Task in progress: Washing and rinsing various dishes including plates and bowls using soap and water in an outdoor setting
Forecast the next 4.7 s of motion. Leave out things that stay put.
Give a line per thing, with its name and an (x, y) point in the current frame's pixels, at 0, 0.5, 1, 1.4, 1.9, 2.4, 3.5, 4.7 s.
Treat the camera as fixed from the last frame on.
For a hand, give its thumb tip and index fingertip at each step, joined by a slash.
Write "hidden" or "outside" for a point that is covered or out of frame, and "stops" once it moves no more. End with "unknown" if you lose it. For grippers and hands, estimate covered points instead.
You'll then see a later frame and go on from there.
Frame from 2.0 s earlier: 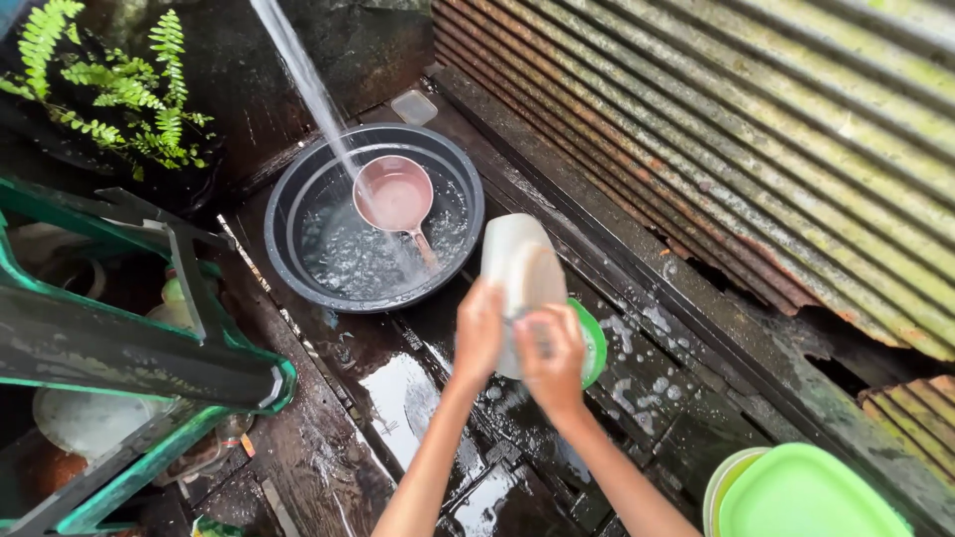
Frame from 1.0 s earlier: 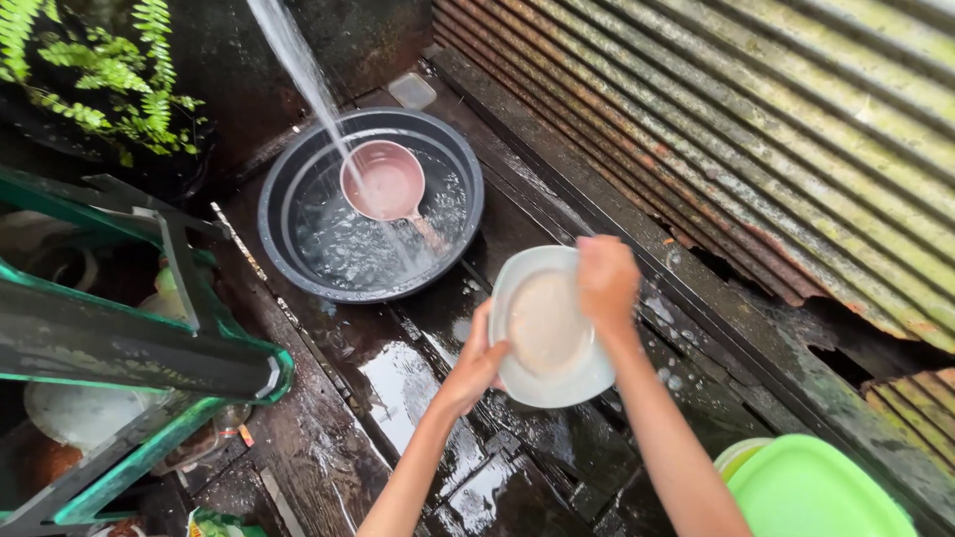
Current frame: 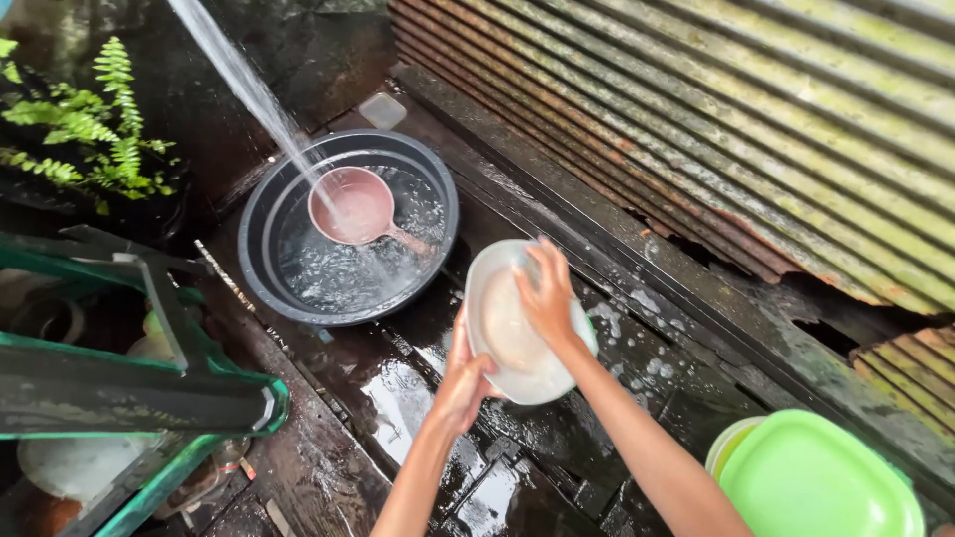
white square plate: (521, 321) (480, 302) (498, 293) (512, 343) (441, 417) (464, 433) stops
grey-brown scouring pad: hidden (510, 291) (468, 321) (516, 285) (533, 328) hidden (529, 342) (529, 342)
stack of plates with light-green square top: (816, 483) (816, 483) (816, 483) (816, 483) (816, 483) (816, 483) (793, 508) (799, 497)
left hand: (497, 368)/(472, 296) (470, 358)/(431, 290) (472, 352)/(433, 285) (460, 398)/(449, 331) (385, 446)/(370, 408) (495, 456)/(479, 413) (719, 488)/(703, 451) outside
right hand: (518, 270)/(528, 252) (497, 310)/(499, 272) (444, 328)/(447, 317) (498, 281)/(503, 277) (517, 332)/(522, 332) (547, 351)/(525, 328) outside outside

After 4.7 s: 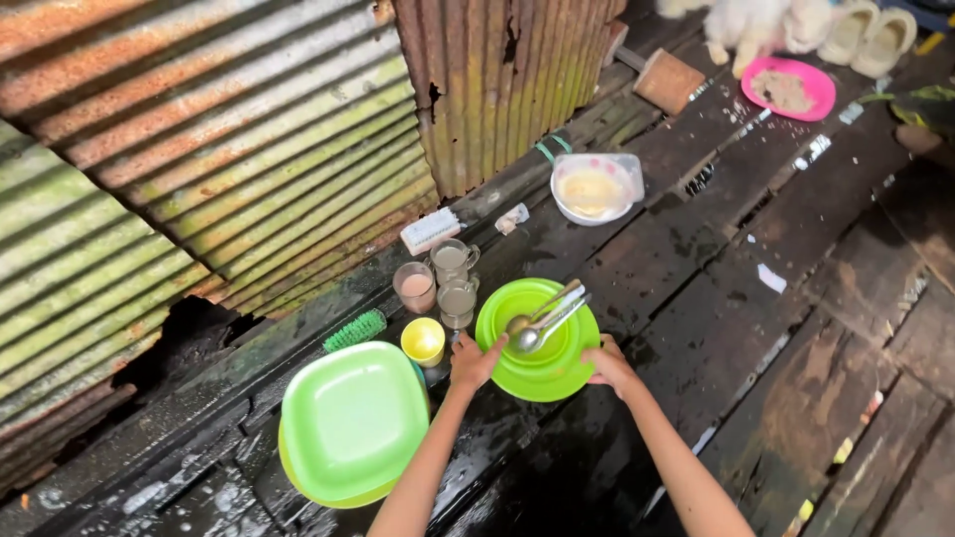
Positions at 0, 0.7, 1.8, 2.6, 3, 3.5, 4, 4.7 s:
round lime-green plate: (539, 346) (543, 340) (355, 431) (248, 525) outside stops
lime-green bowl: (534, 327) (532, 318) (344, 409) (232, 513) outside outside outside outside
bunch of metal spoons: (543, 321) (543, 321) (543, 321) (543, 321) (225, 509) (259, 502) (243, 501) (250, 485)
left hand: (510, 331)/(461, 335) (497, 325)/(478, 331) (311, 431)/(295, 442) outside outside outside outside outside
right hand: (575, 355)/(590, 339) (561, 315)/(585, 303) (364, 396)/(413, 364) (217, 504)/(255, 443) (192, 525)/(162, 509) (257, 479)/(236, 493) (224, 492)/(220, 491) (227, 494)/(242, 470)

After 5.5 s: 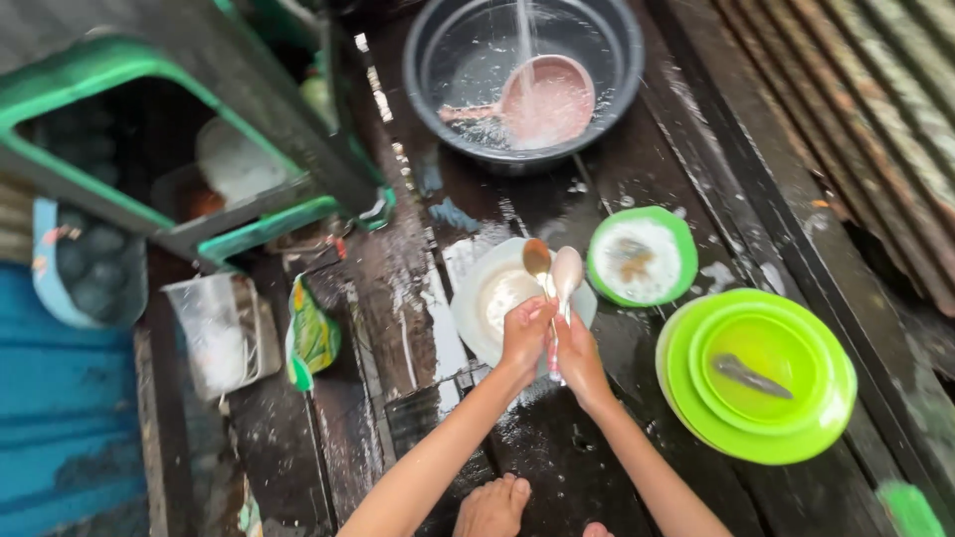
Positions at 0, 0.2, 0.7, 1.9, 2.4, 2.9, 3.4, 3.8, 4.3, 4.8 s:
grey-brown scouring pad: (633, 260) (633, 260) (633, 260) (620, 279) (629, 278) (629, 287) (627, 279) (627, 276) (578, 271) (600, 274)
bunch of metal spoons: (555, 286) (560, 281) (579, 289) (594, 285) (589, 302) (578, 302) (570, 298) (575, 300) (521, 308) (518, 296)
left hand: (555, 304)/(559, 307) (549, 304)/(555, 299) (583, 304)/(589, 320) (596, 303)/(601, 321) (602, 321)/(606, 341) (593, 318)/(591, 318) (579, 312)/(584, 316) (576, 311)/(593, 326) (539, 319)/(540, 333) (528, 307)/(539, 307)
right hand: (561, 312)/(545, 326) (561, 315)/(548, 326) (574, 321)/(564, 324) (598, 290)/(622, 273) (594, 290)/(627, 265) (588, 283)/(593, 299) (576, 289)/(580, 286) (597, 269)/(587, 272) (547, 292)/(560, 291) (579, 262)/(593, 258)

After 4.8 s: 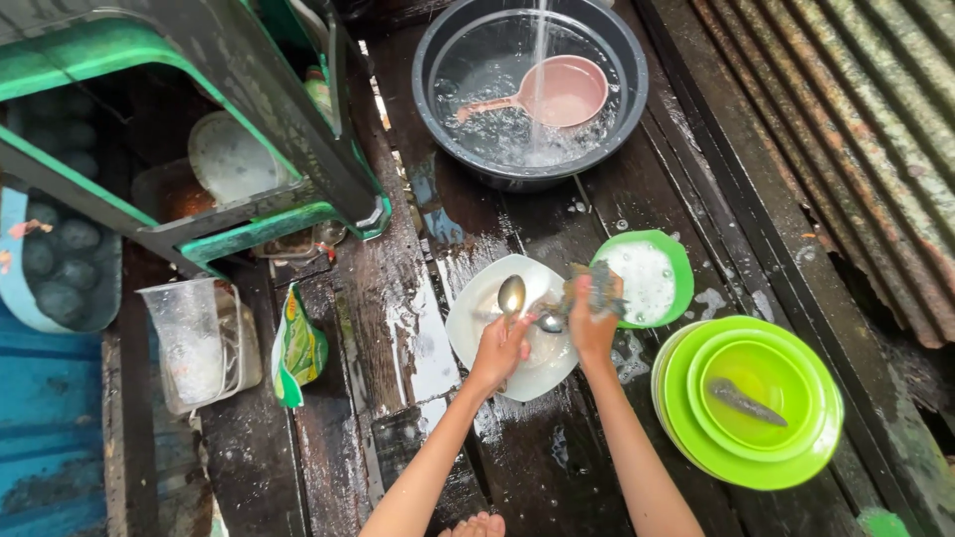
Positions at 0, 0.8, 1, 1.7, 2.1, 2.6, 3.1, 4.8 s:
grey-brown scouring pad: (600, 289) (622, 295) (622, 289) (547, 291) (572, 302) (590, 294) (599, 285) hidden
left hand: (524, 320)/(534, 320) (581, 335)/(599, 344) (577, 325)/(590, 350) (480, 333)/(484, 348) (525, 323)/(532, 323) (570, 321)/(584, 327) (559, 320)/(566, 318) outside
right hand: (579, 277)/(591, 273) (586, 288)/(586, 287) (587, 274)/(580, 292) (516, 290)/(544, 280) (579, 280)/(572, 273) (587, 278)/(570, 286) (565, 273)/(588, 294) unknown

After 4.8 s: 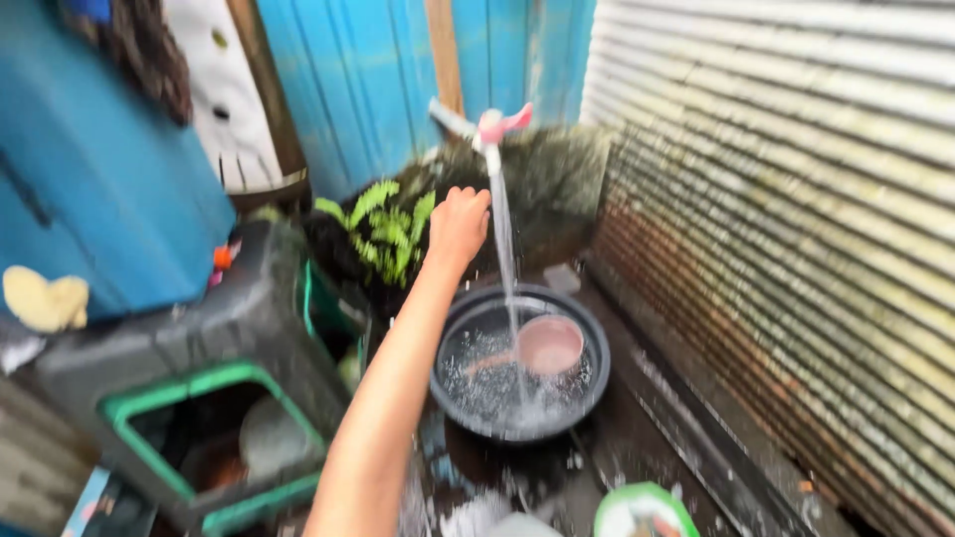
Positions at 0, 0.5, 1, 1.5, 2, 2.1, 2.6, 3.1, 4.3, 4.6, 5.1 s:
left hand: (483, 213)/(482, 210) (514, 124)/(524, 96) (513, 129)/(510, 144) (528, 269)/(511, 224) outside outside outside outside outside outside/(523, 530) outside

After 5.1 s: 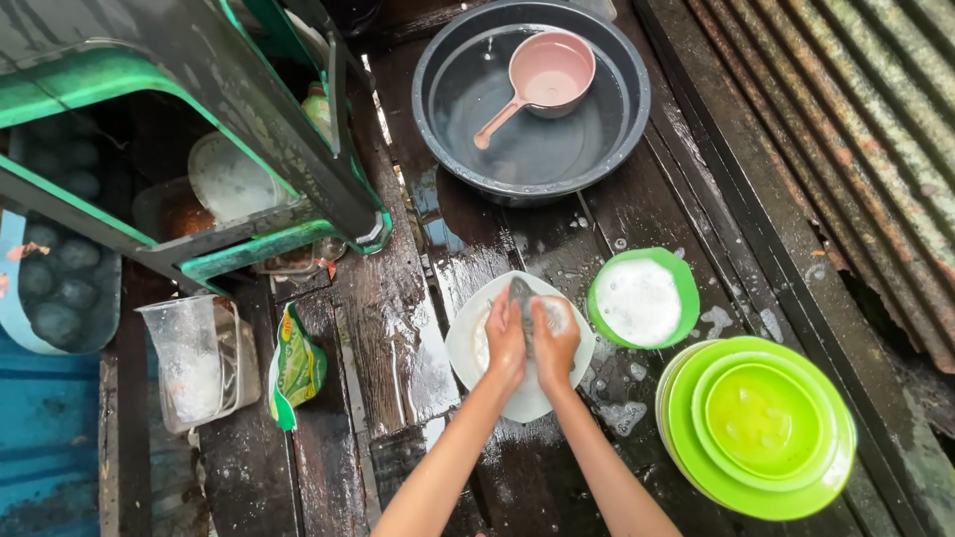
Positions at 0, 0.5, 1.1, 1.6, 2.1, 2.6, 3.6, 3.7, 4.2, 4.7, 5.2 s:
grey-brown scouring pad: (551, 316) (553, 307) (545, 323) (544, 332) (548, 331) (548, 327) (568, 335) (596, 324) (629, 296) stops
lime-green bowl: (761, 419) (761, 419) (761, 419) (761, 419) (761, 419) (761, 419) (761, 419) (761, 419) (761, 419) (747, 411) (721, 382)
dark stone pestle: (521, 301) (522, 308) (522, 301) (521, 322) (520, 308) (526, 319) (523, 324) (527, 334) (565, 340) (532, 357) (532, 357)
left hand: (524, 316)/(516, 297) (534, 306)/(519, 295) (536, 294)/(516, 284) (511, 310)/(516, 307) (528, 294)/(531, 299) (505, 291)/(521, 289) (532, 325)/(527, 313) (538, 340)/(534, 324) (587, 355)/(584, 348) (706, 399)/(696, 361) (667, 365)/(674, 334)
right hand: (526, 300)/(536, 299) (536, 294)/(549, 284) (544, 310)/(549, 312) (540, 324)/(542, 322) (536, 327)/(535, 321) (534, 321)/(537, 315) (562, 318)/(556, 321) (598, 304)/(592, 303) (650, 313)/(673, 293) (776, 426)/(795, 409) (759, 395)/(778, 374)

